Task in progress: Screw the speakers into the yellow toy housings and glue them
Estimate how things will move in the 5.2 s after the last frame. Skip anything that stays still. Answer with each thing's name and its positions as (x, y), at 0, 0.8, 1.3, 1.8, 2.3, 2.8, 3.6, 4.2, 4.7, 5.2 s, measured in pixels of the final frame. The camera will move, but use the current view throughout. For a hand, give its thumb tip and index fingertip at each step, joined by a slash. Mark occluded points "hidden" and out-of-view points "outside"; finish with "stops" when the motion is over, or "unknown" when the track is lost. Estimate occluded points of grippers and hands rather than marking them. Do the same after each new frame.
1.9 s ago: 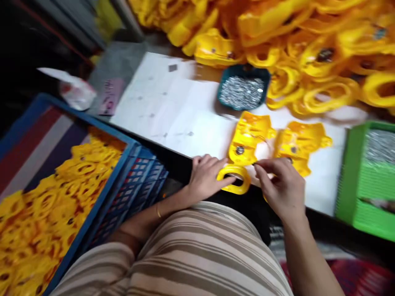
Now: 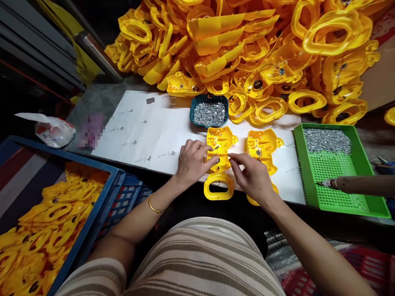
yellow toy housing with handle and speaker: (219, 160) (218, 162) (220, 166) (219, 165) (220, 165) (218, 166) (220, 165) (221, 165) (220, 173) (221, 170)
left hand: (215, 155)/(211, 149) (217, 167)/(216, 158) (224, 149)/(224, 147) (223, 149)/(222, 147) (223, 151)/(223, 149) (224, 152)/(223, 149) (224, 152)/(223, 150) (225, 155)/(224, 152) (220, 160)/(221, 158) (220, 160)/(221, 156)
right hand: (232, 162)/(227, 155) (224, 149)/(221, 148) (226, 147)/(226, 148) (230, 154)/(229, 154) (226, 167)/(224, 166) (223, 166)/(225, 167) (224, 166)/(225, 169) (248, 116)/(247, 120) (285, 154)/(290, 157) unknown

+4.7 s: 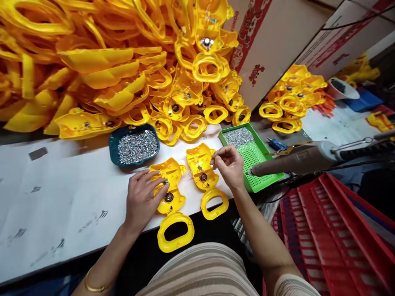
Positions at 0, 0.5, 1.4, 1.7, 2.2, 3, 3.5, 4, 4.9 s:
yellow toy housing with handle and speaker: (170, 197) (172, 191) (169, 190) (167, 189) (165, 192) (170, 195) stops
left hand: (165, 183)/(165, 180) (167, 181)/(167, 177) (169, 174)/(166, 173) (167, 187)/(155, 176) (167, 190)/(161, 193) (170, 177)/(166, 179) (171, 177)/(171, 173) (168, 176)/(168, 175) (171, 175)/(169, 175)

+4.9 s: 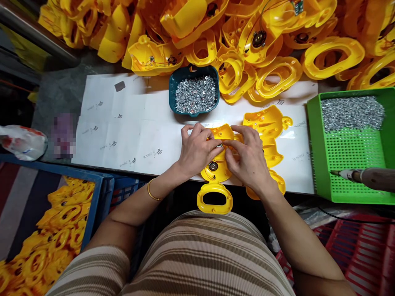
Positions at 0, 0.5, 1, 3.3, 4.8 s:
left hand: (223, 146)/(220, 145) (222, 144)/(220, 144) (220, 151)/(215, 151) (224, 146)/(220, 148) (220, 145)/(217, 148)
right hand: (227, 148)/(221, 142) (232, 153)/(228, 142) outside unknown

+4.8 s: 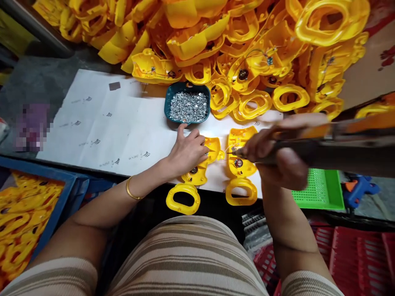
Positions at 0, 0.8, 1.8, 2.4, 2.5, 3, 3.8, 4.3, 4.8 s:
yellow toy housing with handle and speaker: (194, 170) (200, 178) stops
yellow toy housing with handle and speaker: (240, 163) (240, 165) (237, 167) (235, 166) (235, 167) (237, 167) (241, 171) stops
electric screwdriver: hidden (374, 166) (351, 180) (363, 180) (364, 180) (365, 175) (372, 198) (367, 225) (367, 225)
left hand: (205, 153)/(203, 155) (226, 148)/(226, 153) (223, 149)/(232, 148) (228, 155)/(229, 157) (229, 153)/(230, 155) (236, 151)/(234, 152) (243, 155)/(243, 153) (245, 154)/(252, 152) (245, 159)/(248, 150)

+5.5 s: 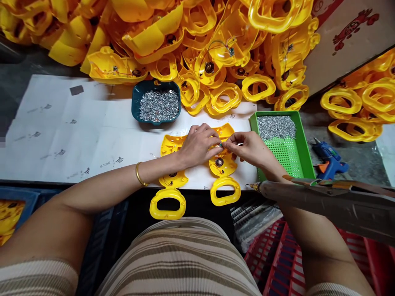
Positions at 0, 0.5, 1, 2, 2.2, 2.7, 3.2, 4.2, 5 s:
yellow toy housing with handle and speaker: (222, 162) (223, 161) (222, 161) (222, 161) (221, 162) (221, 162) (219, 163) (212, 169) (210, 169)
left hand: (221, 147)/(219, 145) (225, 152)/(225, 146) (220, 146)/(221, 142) (221, 143)/(221, 142) (220, 143)/(221, 143) (220, 147)/(222, 140) (221, 145)/(222, 143) (220, 149)/(220, 148) (219, 150)/(214, 152)
right hand: (220, 143)/(227, 148) (221, 142)/(231, 148) (221, 142)/(232, 150) (224, 139)/(233, 150) (224, 142)/(227, 150) (221, 143)/(228, 152) (224, 143)/(230, 150) (229, 151)/(230, 158) (235, 150)/(229, 152)

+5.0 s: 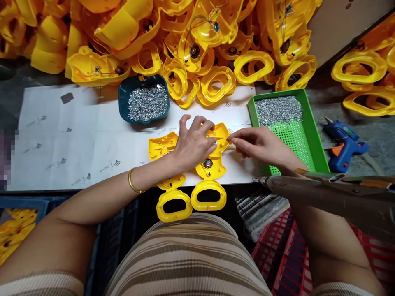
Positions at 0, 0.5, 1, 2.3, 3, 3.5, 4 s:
electric screwdriver: (333, 195) (341, 172) outside outside (308, 108) (303, 109) (358, 123)
left hand: (217, 143)/(213, 144) (216, 142)/(212, 145) (216, 145)/(212, 148) (216, 146)/(213, 147) (216, 140)/(213, 144) (217, 141)/(214, 144) (222, 138)/(220, 137)
right hand: (233, 141)/(229, 143) (348, 176)/(324, 137) outside outside/(391, 92) (253, 114)/(251, 105) (237, 120)/(241, 121) (268, 129)/(269, 108)

